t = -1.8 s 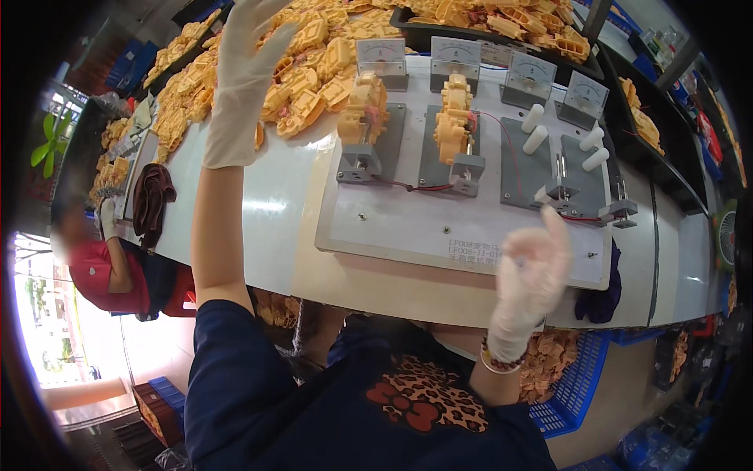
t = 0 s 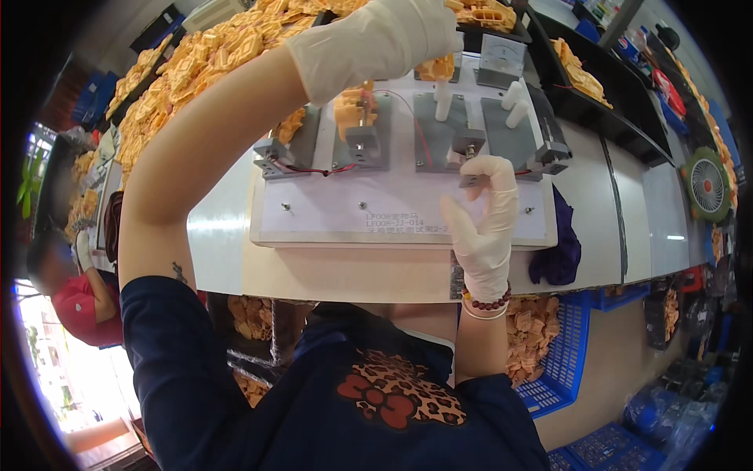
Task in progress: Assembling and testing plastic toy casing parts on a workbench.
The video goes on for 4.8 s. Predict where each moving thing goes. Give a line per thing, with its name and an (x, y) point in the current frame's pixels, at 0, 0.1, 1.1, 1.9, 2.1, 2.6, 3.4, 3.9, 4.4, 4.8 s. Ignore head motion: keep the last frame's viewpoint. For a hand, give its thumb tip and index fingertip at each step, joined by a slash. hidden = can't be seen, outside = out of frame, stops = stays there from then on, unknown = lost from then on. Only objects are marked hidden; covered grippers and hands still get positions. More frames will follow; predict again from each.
yellow plastic toy gearbox casing: (437, 61) (451, 77) (450, 103) stops
yellow plastic toy gearbox casing: hidden hidden (199, 154) (214, 174) (224, 178) (247, 147) (530, 63) (529, 114) stops
left hand: (424, 41)/(443, 32) (440, 73)/(478, 59) (210, 156)/(197, 144) (145, 176)/(238, 116) (173, 176)/(228, 137) (198, 110)/(249, 76) (570, 87)/(556, 66) (429, 157)/(445, 101) (288, 201)/(280, 207) (313, 207)/(304, 206)
right hand: (452, 200)/(468, 172) (452, 201)/(467, 174) (592, 264)/(601, 224) (520, 219)/(554, 172) (529, 222)/(560, 178) (545, 184)/(572, 154) (528, 187)/(549, 181) (539, 210)/(555, 199) (534, 211)/(540, 206) (460, 216)/(463, 209)

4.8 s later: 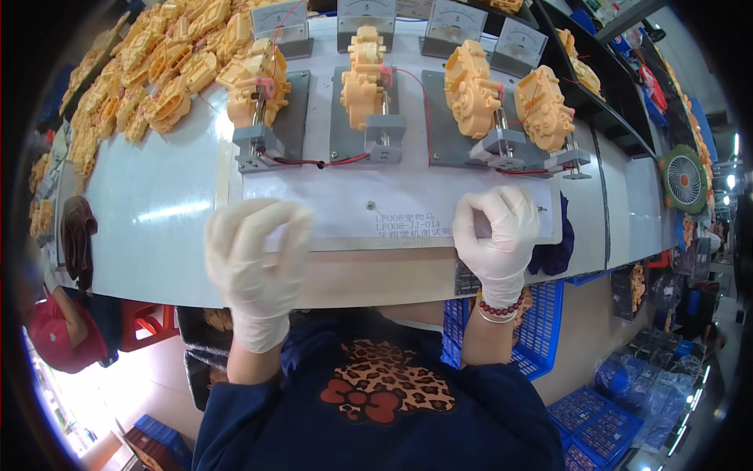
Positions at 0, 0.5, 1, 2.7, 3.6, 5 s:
left hand: (303, 209)/(293, 210) (368, 210)/(368, 207) (242, 211)/(239, 194) (298, 212)/(294, 200) (299, 212)/(296, 200) unknown
right hand: (464, 210)/(470, 204) (540, 223)/(539, 204) (530, 203)/(519, 193) (532, 201)/(516, 197) (530, 202)/(516, 198) (473, 207)/(471, 197)

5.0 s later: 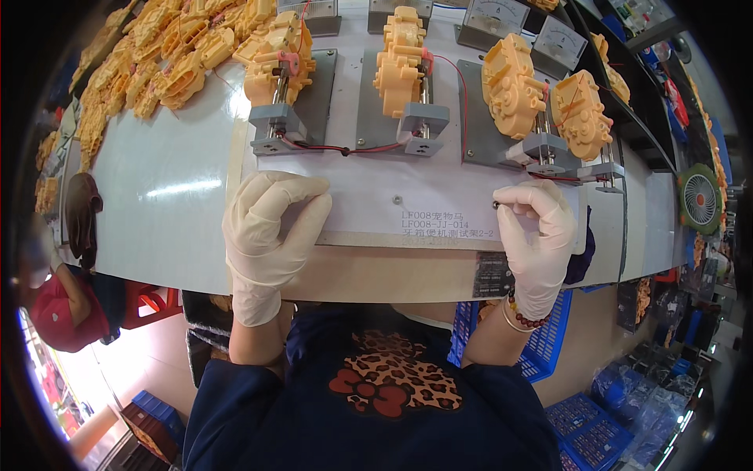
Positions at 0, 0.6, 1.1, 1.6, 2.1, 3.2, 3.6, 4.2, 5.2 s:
right hand: (502, 210)/(502, 200) (504, 209)/(501, 199) (505, 209)/(499, 200) (499, 206)/(500, 198) (494, 204)/(499, 197) (522, 193)/(514, 184) (516, 198)/(513, 208) (519, 187)/(511, 195) (512, 196)/(511, 195)

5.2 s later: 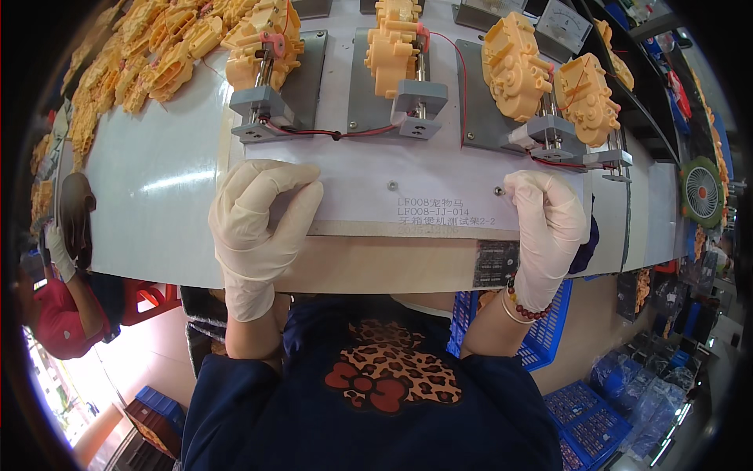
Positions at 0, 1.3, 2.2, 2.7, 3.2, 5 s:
right hand: (515, 181)/(513, 180) (516, 184)/(517, 185) (513, 183)/(518, 179) (514, 185)/(519, 170) (513, 182)/(524, 170) (520, 202)/(547, 161)

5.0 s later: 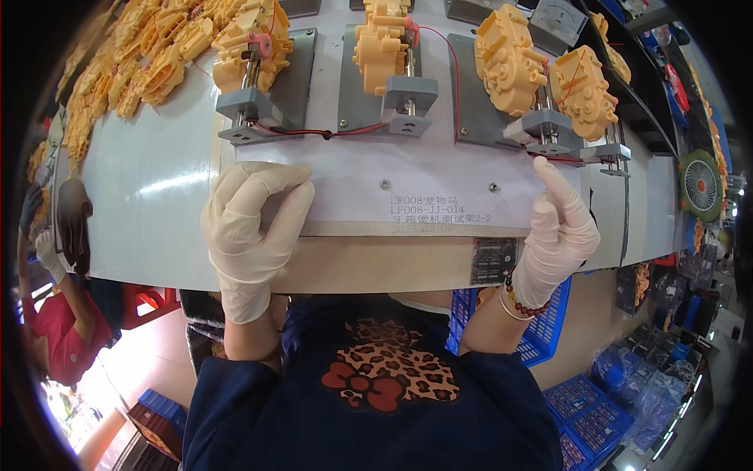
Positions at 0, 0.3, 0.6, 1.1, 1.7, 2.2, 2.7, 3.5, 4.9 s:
right hand: (516, 198)/(542, 156) (518, 217)/(544, 153) (518, 191)/(545, 150) (522, 219)/(511, 207) (515, 210)/(518, 218) (527, 200)/(522, 207) (527, 196)/(517, 199) (532, 187)/(514, 196) (469, 186)/(476, 180)

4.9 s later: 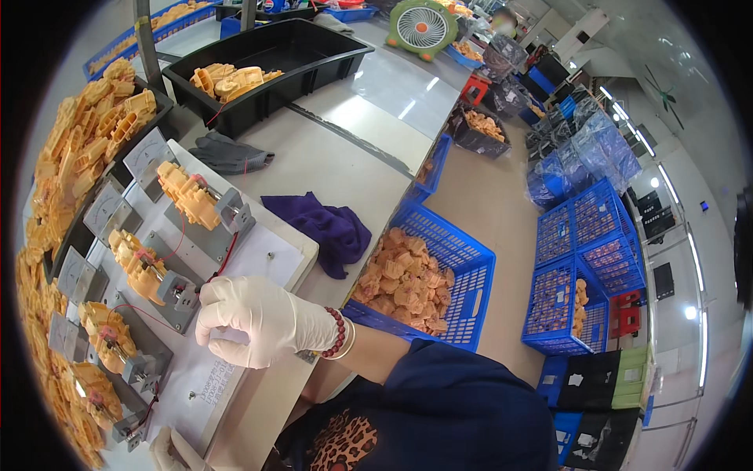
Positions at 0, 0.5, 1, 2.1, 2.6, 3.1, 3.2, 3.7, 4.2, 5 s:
left hand: (167, 432)/(159, 425) (168, 431)/(163, 426) (177, 431)/(171, 428) (179, 426)/(170, 423) (164, 434)/(156, 428) (166, 436)/(157, 430) (168, 436)/(159, 429) (168, 434)/(161, 427) (166, 430)/(159, 423) (146, 405)/(139, 397)
right hand: (216, 344)/(212, 338) (214, 344)/(214, 339) (218, 337)/(212, 332) (234, 322)/(231, 320) (221, 329)/(227, 322) (220, 330)/(225, 323) (221, 329)/(225, 322) (220, 327)/(223, 320) (213, 324)/(217, 317) (200, 284)/(206, 271)

